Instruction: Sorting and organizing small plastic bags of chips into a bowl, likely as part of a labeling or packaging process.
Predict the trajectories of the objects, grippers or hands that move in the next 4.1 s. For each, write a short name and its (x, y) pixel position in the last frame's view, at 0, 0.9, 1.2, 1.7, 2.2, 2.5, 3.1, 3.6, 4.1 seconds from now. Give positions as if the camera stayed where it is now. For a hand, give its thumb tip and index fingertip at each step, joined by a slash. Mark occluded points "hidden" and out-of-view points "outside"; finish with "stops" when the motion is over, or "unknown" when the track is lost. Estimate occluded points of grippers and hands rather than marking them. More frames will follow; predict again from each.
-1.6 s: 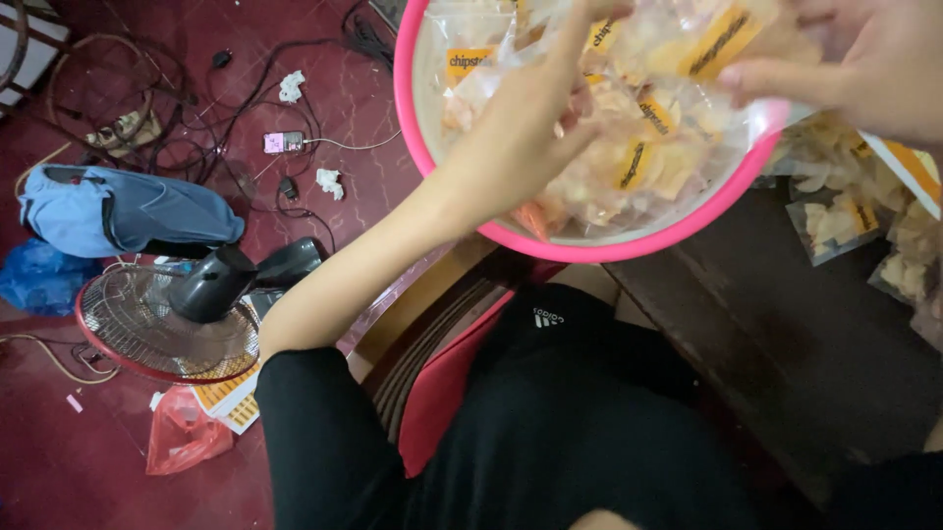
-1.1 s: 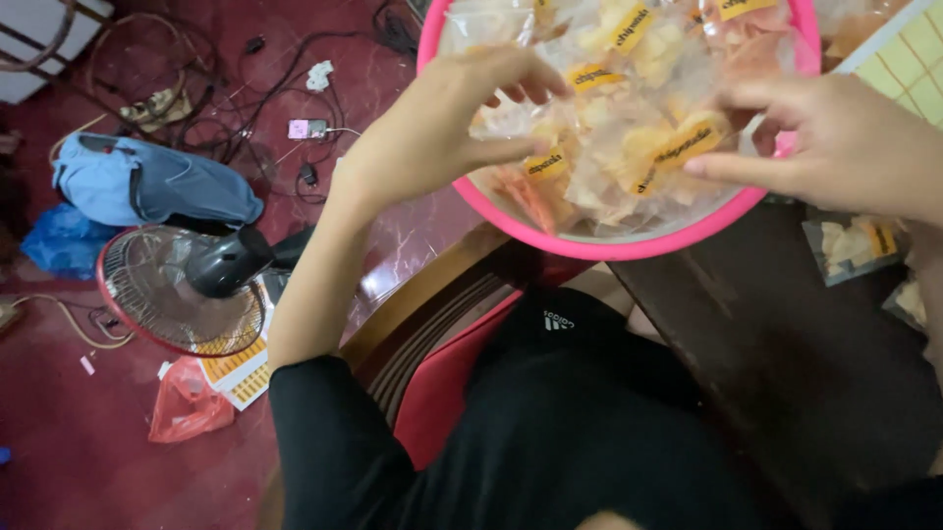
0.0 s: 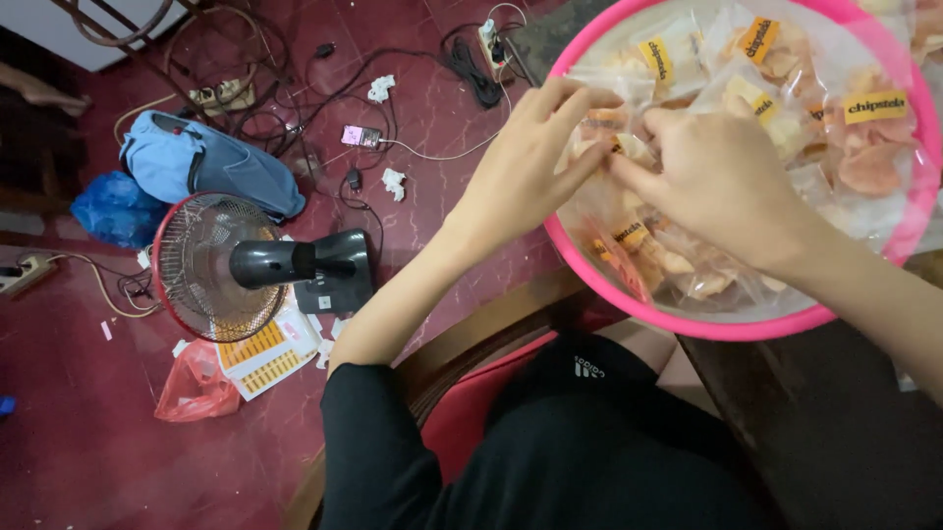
left hand: (606, 149)/(614, 104) (593, 142)/(625, 84) (805, 198)/(877, 120) outside outside outside outside outside outside
right hand: (616, 158)/(666, 164) (626, 94)/(665, 92) (837, 128)/(804, 90) outside outside outside outside outside outside

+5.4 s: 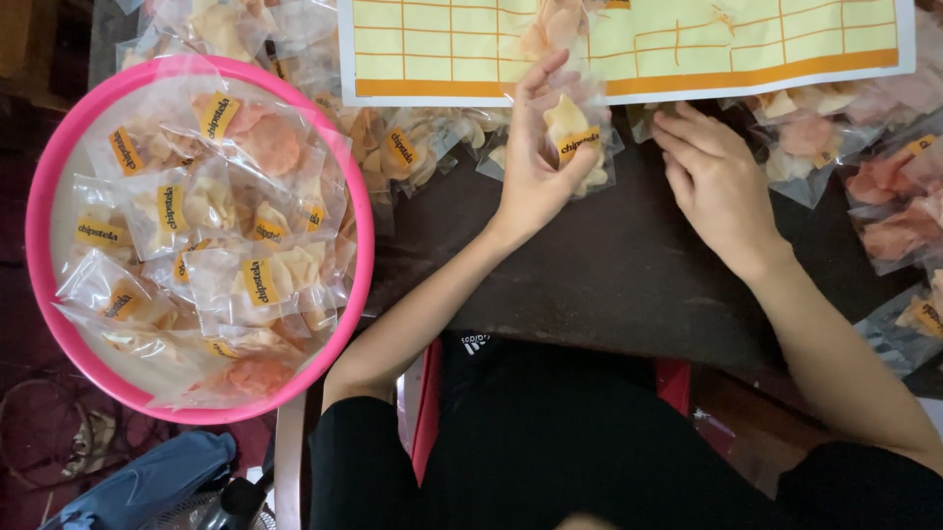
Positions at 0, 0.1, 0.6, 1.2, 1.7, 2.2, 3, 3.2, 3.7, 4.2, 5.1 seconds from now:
clear bag of pale yellow chips: (575, 141) (577, 137) (615, 143) (650, 183) (646, 182) (630, 141) (608, 174) (570, 193) (144, 452) outside outside
clear bag of peach-coloured chips: hidden (681, 119) (713, 179) (736, 182) (690, 159) hidden hidden hidden hidden (22, 246) (36, 117)
left hand: (587, 153)/(554, 55) (584, 147)/(533, 55) (624, 152)/(564, 61) (662, 199)/(671, 165) (669, 203)/(674, 146) (646, 176)/(574, 79) (626, 201)/(578, 95) (599, 194)/(531, 102) (272, 310)/(118, 268) outside (56, 209)/(42, 216)
right hand: (669, 155)/(658, 130) (675, 144)/(666, 137) (765, 119)/(786, 99) (803, 97)/(784, 108) (728, 112)/(720, 69) (663, 160)/(653, 138) (637, 204)/(643, 183) (625, 202)/(622, 173) (381, 298)/(317, 234) (15, 266)/outside outside

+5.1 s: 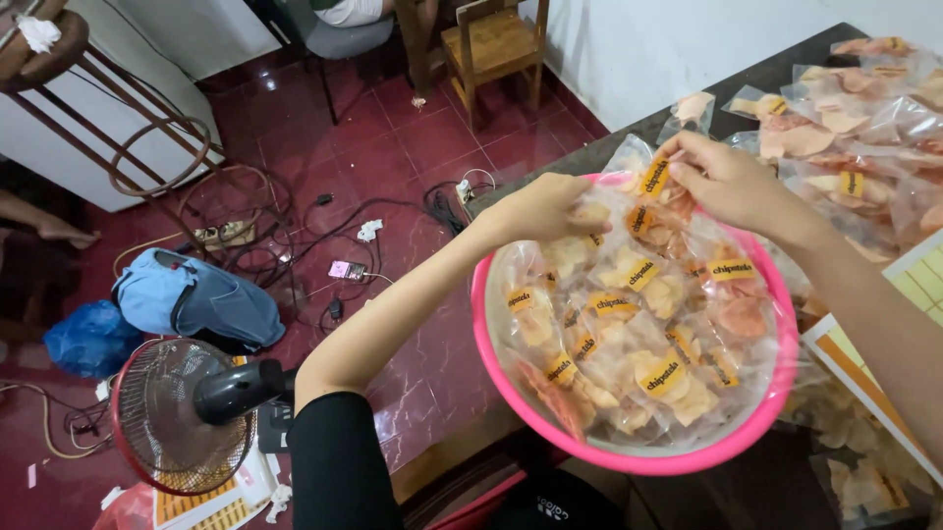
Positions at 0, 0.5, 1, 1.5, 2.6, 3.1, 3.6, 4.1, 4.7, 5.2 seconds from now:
clear bag of pale yellow chips: (592, 215) (589, 201) (594, 191) (621, 211) (576, 295) stops
clear bag of peach-coloured chips: (656, 184) (665, 216) (661, 232) hidden (661, 222) stops
small clear bag of pale chips: (869, 492) (869, 492) (869, 492) (869, 492) (869, 492) (869, 492) (869, 492) (869, 492) (869, 492) (854, 513)
left hand: (601, 228)/(573, 212) (600, 213)/(580, 194) (608, 202)/(593, 182) (623, 233)/(613, 199) (527, 308)/(523, 261) (525, 309)/(526, 266) (537, 305)/(541, 255) (910, 517)/(910, 393) outside outside
right hand: (679, 167)/(664, 163) (692, 199)/(684, 197) (683, 224)/(679, 215) (660, 207)/(633, 177) (591, 267)/(560, 258) (591, 259)/(572, 258) (582, 274)/(569, 267) (800, 359)/(763, 333) outside outside

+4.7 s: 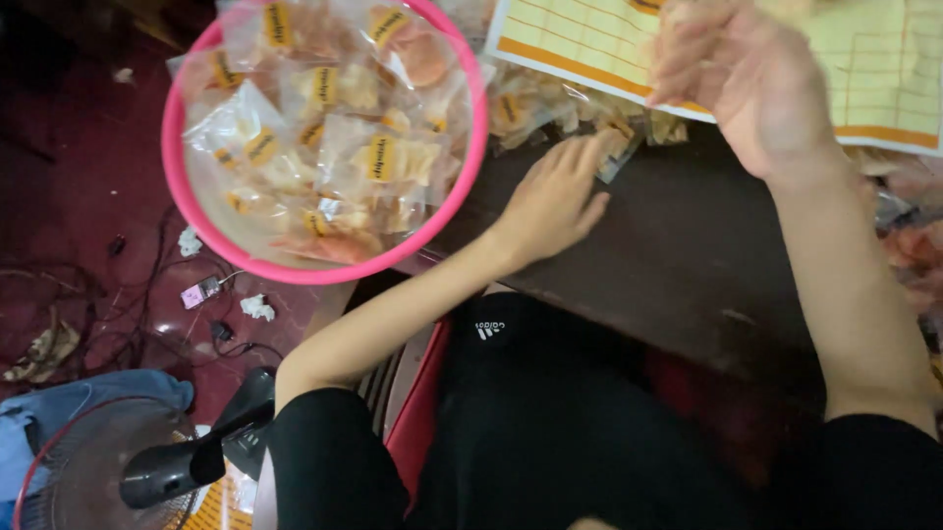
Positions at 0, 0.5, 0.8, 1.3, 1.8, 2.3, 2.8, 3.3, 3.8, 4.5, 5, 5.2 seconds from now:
small clear bag of pale chips: (613, 144) (607, 154) (601, 163) (595, 168) hidden hidden hidden hidden hidden hidden hidden hidden
small clear bag of cream chips: (666, 128) (667, 119) (653, 117) (623, 180) (599, 183) (606, 190) (748, 154) (787, 138) (790, 127) (738, 109) (761, 115) (756, 119)
clear bag of round orange chips: hidden hidden hidden hidden hidden hidden hidden hidden (874, 110) (806, 164) (784, 202) (777, 216)
left hand: (601, 197)/(608, 131) (597, 182)/(618, 152) (588, 179)/(612, 151) (593, 176)/(593, 137) (599, 203)/(576, 154) (609, 197)/(604, 151) (756, 163)/(769, 123) (793, 161)/(798, 111) (800, 146)/(795, 98) (749, 116)/(735, 90) (783, 127)/(768, 89) (775, 132)/(764, 84)
right hand: (740, 24)/(694, 33) (673, 156)/(658, 146) (650, 157)/(641, 146) (642, 197)/(648, 145) (599, 202)/(615, 136) (601, 218)/(622, 153) (759, 192)/(792, 159) (890, 162)/(915, 115) (903, 135)/(897, 121) (859, 167)/(862, 155) (818, 188)/(802, 149) (813, 201)/(788, 193)

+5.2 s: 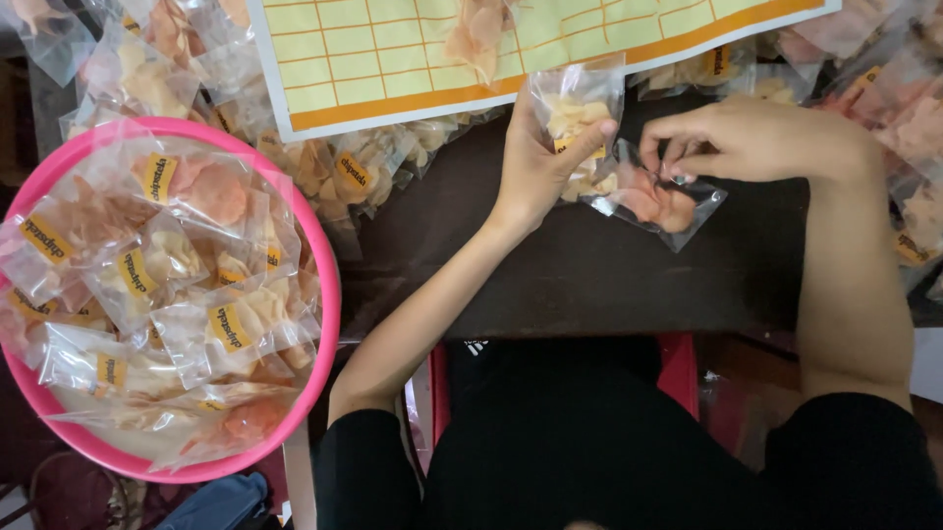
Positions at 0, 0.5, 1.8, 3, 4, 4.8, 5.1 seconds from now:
clear bag of round orange chips: (659, 199) (689, 206) (572, 128) (515, 136) (190, 292) (78, 282) (92, 247)
left hand: (607, 133)/(576, 78) (598, 131)/(564, 83) (569, 138)/(559, 103) (544, 146)/(463, 104) outside outside outside
right hand: (690, 171)/(662, 169) (710, 174)/(691, 195) (597, 168)/(593, 151) (562, 179)/(547, 118) (178, 458)/(1, 506) outside outside

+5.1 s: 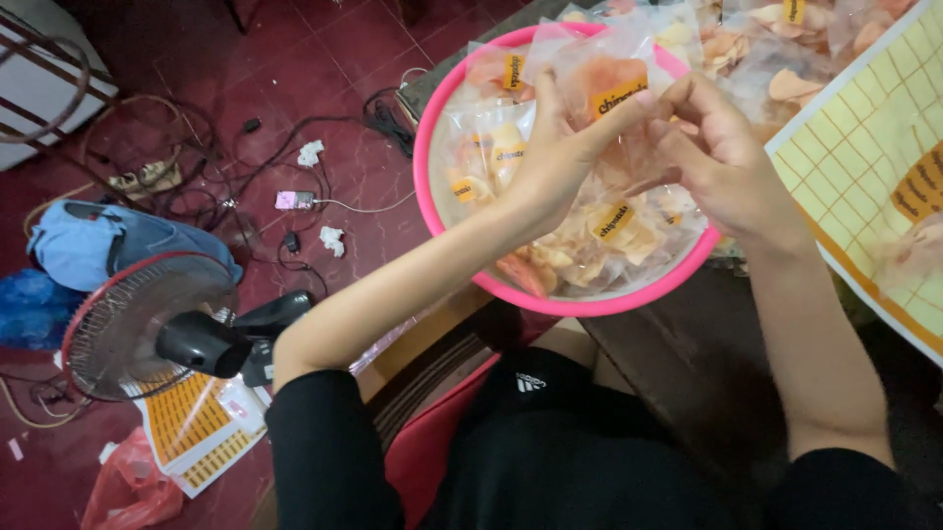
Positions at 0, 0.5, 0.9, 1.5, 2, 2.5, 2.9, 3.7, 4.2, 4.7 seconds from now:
small clear bag of cream chips: hidden hidden (671, 120) (643, 168) (640, 131) stops
clear bag of round orange chips: (611, 94) (656, 128) (638, 156) (574, 151) (584, 140) stops
left hand: (634, 113)/(549, 63) (654, 111)/(653, 46) (650, 134)/(643, 87) (565, 103)/(592, 69) (709, 134)/(751, 121) (683, 282)/(726, 253) (817, 404)/(866, 349) (811, 382)/(862, 389) (821, 463)/(872, 475) (839, 476)/(900, 451)
right hand: (654, 125)/(655, 121) (716, 147)/(723, 137) (711, 153)/(710, 152) (716, 151)/(705, 131) (678, 270)/(682, 257) (679, 288)/(621, 225) (894, 319)/(860, 257) (756, 460)/(716, 429) (867, 459)/(811, 420) (858, 404)/(795, 380)

